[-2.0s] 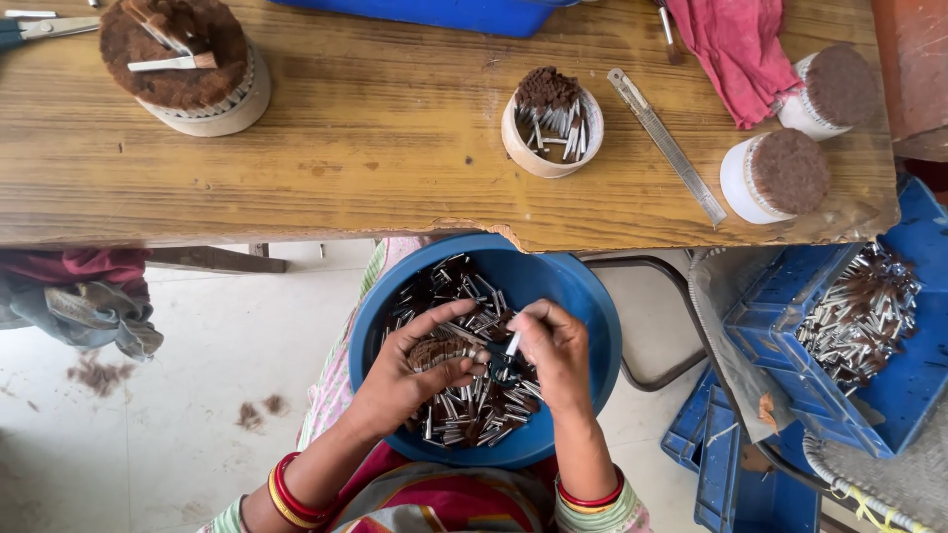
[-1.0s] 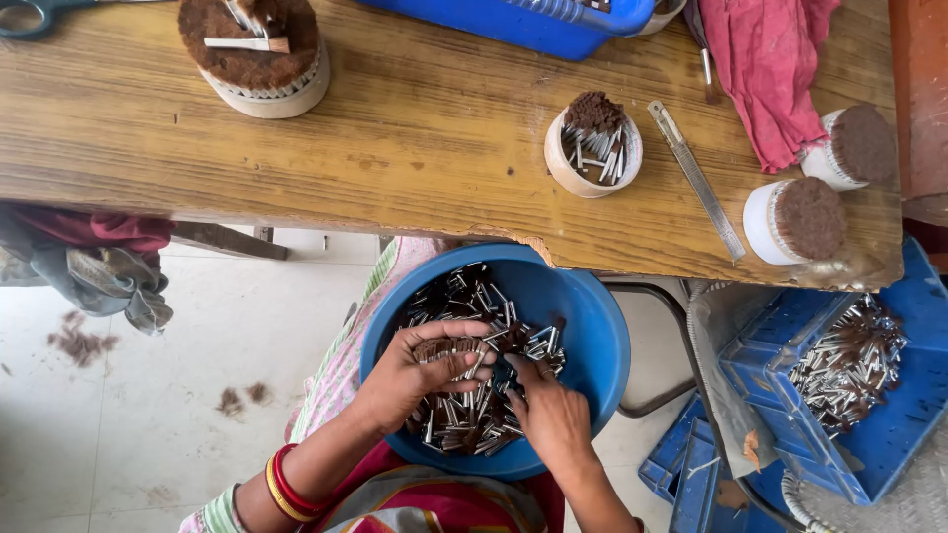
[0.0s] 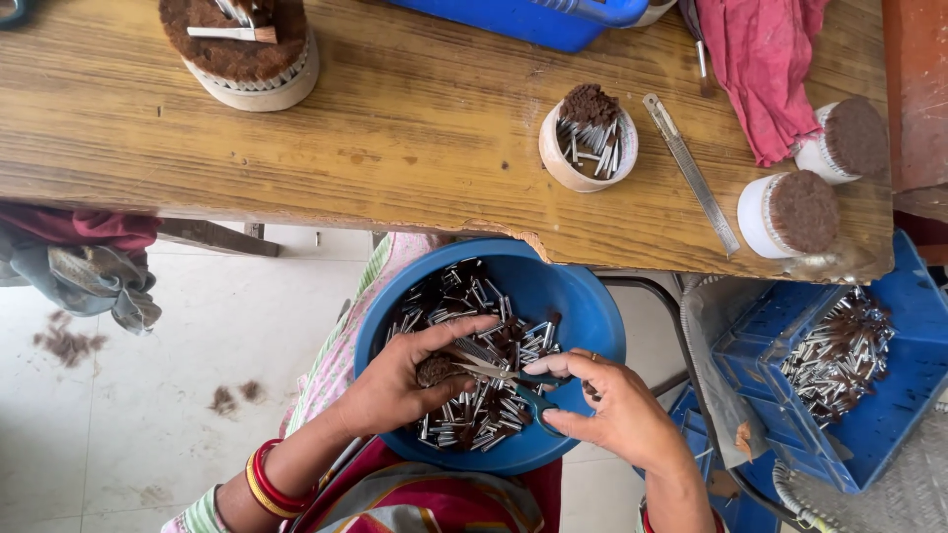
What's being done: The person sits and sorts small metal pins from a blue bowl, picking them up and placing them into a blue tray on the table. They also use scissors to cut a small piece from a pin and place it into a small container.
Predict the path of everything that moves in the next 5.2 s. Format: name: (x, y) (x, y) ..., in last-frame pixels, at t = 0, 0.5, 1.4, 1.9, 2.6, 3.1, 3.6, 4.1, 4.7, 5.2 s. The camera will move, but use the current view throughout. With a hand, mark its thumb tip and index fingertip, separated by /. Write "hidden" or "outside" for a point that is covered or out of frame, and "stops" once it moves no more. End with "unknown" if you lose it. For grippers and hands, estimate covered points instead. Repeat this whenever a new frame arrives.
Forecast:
small scissors with dark teal handles: (512, 379) (516, 368) hidden hidden hidden hidden (507, 343) (537, 361) (516, 378) hidden
bunch of metal pins with brown bristles: (443, 367) (441, 362) (461, 349) (461, 356) (463, 353) (452, 351) (440, 344) (436, 342) (440, 359) (459, 359)
left hand: (468, 387)/(493, 317) (468, 385)/(488, 311) (479, 365)/(485, 301) (480, 373)/(492, 307) (481, 372)/(494, 311) (469, 364)/(482, 312) (460, 353)/(478, 320) (459, 358)/(471, 324) (469, 379)/(487, 321) (481, 376)/(492, 317)
right hand: (546, 421)/(531, 367) (552, 418)/(536, 367) (503, 363)/(500, 343) (520, 343)/(509, 339) (542, 334)/(530, 347) (547, 339)/(539, 356) (511, 366)/(518, 333) (554, 407)/(558, 358) (548, 420)/(534, 367) (513, 349)/(506, 345)

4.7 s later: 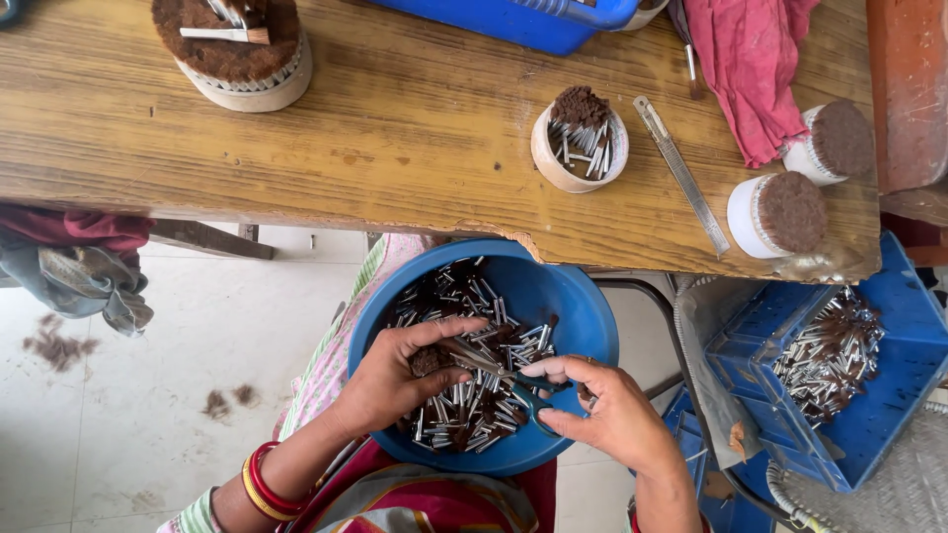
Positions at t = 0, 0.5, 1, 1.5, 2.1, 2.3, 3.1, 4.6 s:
small scissors with dark teal handles: (511, 379) hidden hidden hidden hidden hidden (494, 368) (494, 368)
bunch of metal pins with brown bristles: (436, 360) (455, 360) (454, 355) (454, 356) (447, 358) (444, 352) (429, 343) (434, 348)
left hand: (465, 379)/(482, 322) (476, 376)/(487, 318) (475, 375)/(489, 314) (478, 376)/(491, 317) (471, 369)/(478, 317) (469, 369)/(476, 310) (447, 351)/(458, 308) (460, 362)/(467, 295)
right hand: (543, 420)/(528, 368) (508, 351)/(501, 347) (512, 344)/(505, 351) (483, 357)/(479, 351) (504, 335)/(499, 345) (499, 343)/(496, 348) (490, 307)/(491, 301) (493, 327)/(485, 333)

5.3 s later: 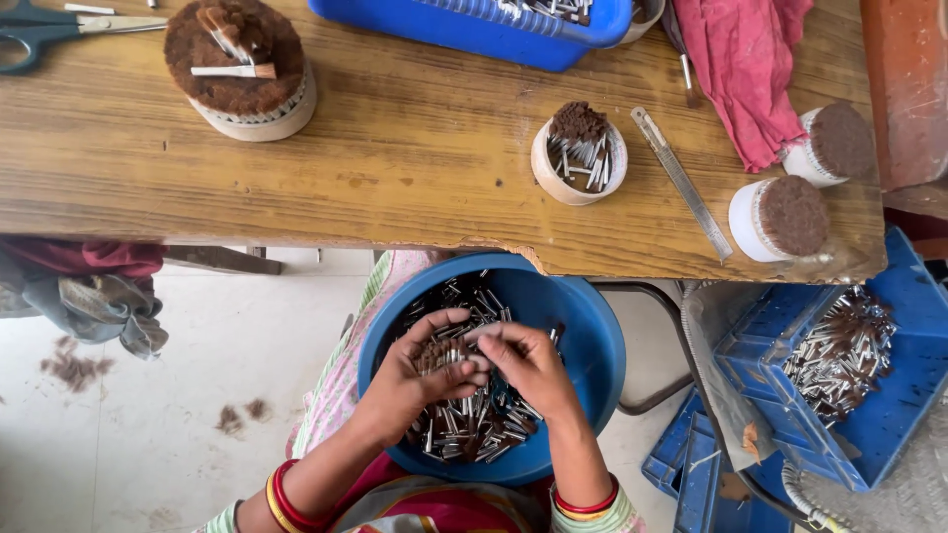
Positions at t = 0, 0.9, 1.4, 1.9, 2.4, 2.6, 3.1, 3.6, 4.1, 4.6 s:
small scissors with dark teal handles: hidden hidden hidden hidden (499, 379) (526, 372) (512, 386) (497, 372) stops
bunch of metal pins with brown bristles: (446, 355) (443, 348) (441, 351) (442, 353) (442, 352) (435, 349) (437, 368) (460, 362) (457, 361) (408, 342)
left hand: (458, 355)/(459, 312) (464, 362)/(464, 314) (467, 362)/(466, 308) (463, 362)/(475, 318) (458, 357)/(472, 326) (454, 359)/(468, 329) (466, 386)/(486, 326) (477, 378)/(488, 315) (479, 378)/(487, 314) (441, 353)/(444, 296)
right hand: (502, 331)/(493, 340) (513, 324)/(509, 335) (476, 350)/(472, 341) (515, 355)/(509, 351) (508, 402)/(512, 363) (542, 413)/(541, 368) (543, 427)/(526, 376) (515, 384)/(512, 355) (521, 336)/(513, 345) (539, 318)/(532, 329)

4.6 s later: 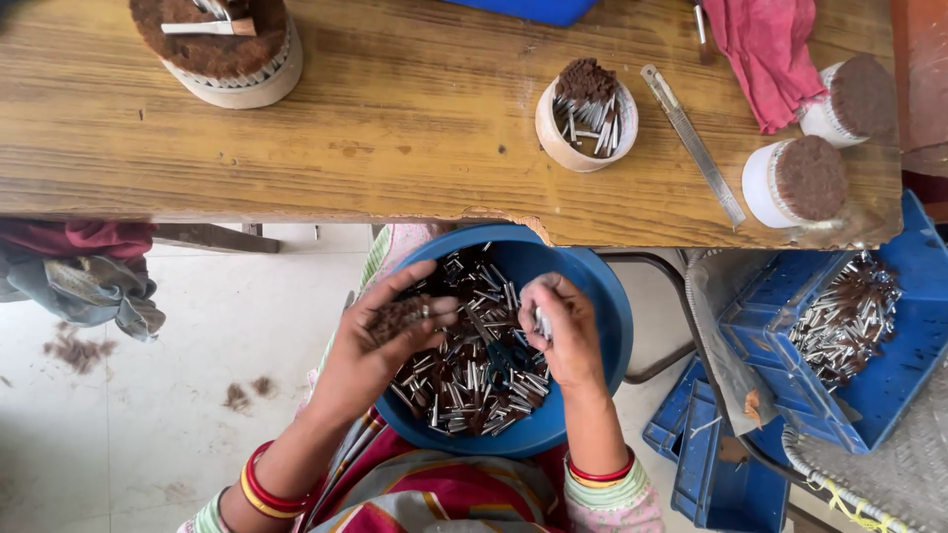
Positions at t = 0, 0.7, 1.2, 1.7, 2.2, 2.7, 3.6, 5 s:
bunch of metal pins with brown bristles: (397, 320) (353, 314) (415, 327) (431, 331) (425, 321) (416, 332) (453, 348) hidden
left hand: (432, 331)/(433, 271) (376, 310)/(384, 269) (433, 340)/(433, 269) (457, 343)/(462, 271) (450, 331)/(446, 270) (424, 309)/(440, 299) (468, 376)/(461, 279) (370, 461)/(409, 451)
right hand: (533, 292)/(526, 304) (484, 289)/(488, 275) (473, 314)/(460, 308) (499, 302)/(492, 312) (463, 317)/(463, 312) (427, 148)/(434, 136) (551, 399)/(468, 368) unknown

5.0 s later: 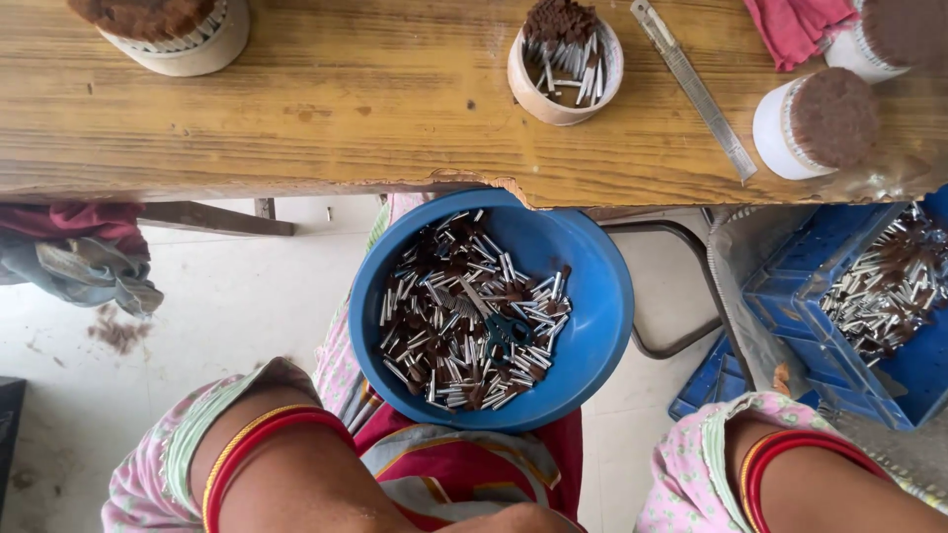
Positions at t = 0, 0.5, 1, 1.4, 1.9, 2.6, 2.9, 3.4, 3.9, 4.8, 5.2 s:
bunch of metal pins with brown bristles: hidden hidden (456, 349) (452, 348) (453, 339) (452, 334) (454, 340) (450, 334) (446, 329) (445, 332) (445, 346)

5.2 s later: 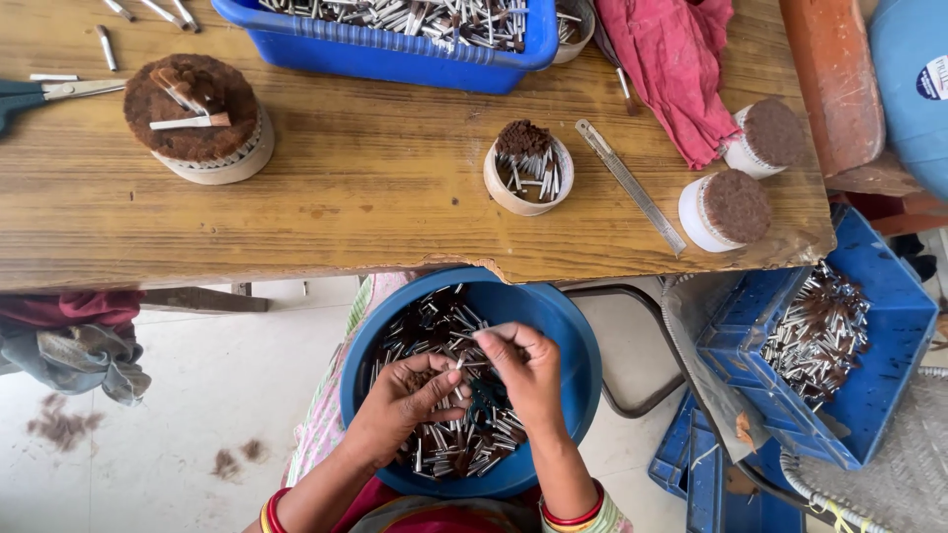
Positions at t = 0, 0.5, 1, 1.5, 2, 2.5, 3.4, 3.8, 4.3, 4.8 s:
bunch of metal pins with brown bristles: (437, 386) (418, 387) (400, 376) (432, 382) (435, 367) (441, 371) (443, 368) (424, 356) (425, 351) (438, 360)
left hand: (450, 373)/(460, 373) (432, 366)/(448, 363) (415, 371)/(424, 346) (437, 378)/(434, 321) (451, 379)/(452, 318) (464, 384)/(463, 313) (451, 368)/(453, 346) (432, 345)/(435, 329) (428, 343)/(430, 321) (447, 366)/(448, 317)
right hand: (479, 341)/(475, 342) (440, 351)/(442, 350) (330, 346)/(330, 328) (466, 325)/(459, 322) (498, 340)/(494, 357) (488, 346)/(482, 353) (489, 338)/(477, 352) (454, 371)/(463, 343) (455, 329)/(457, 318) (476, 336)/(468, 333)

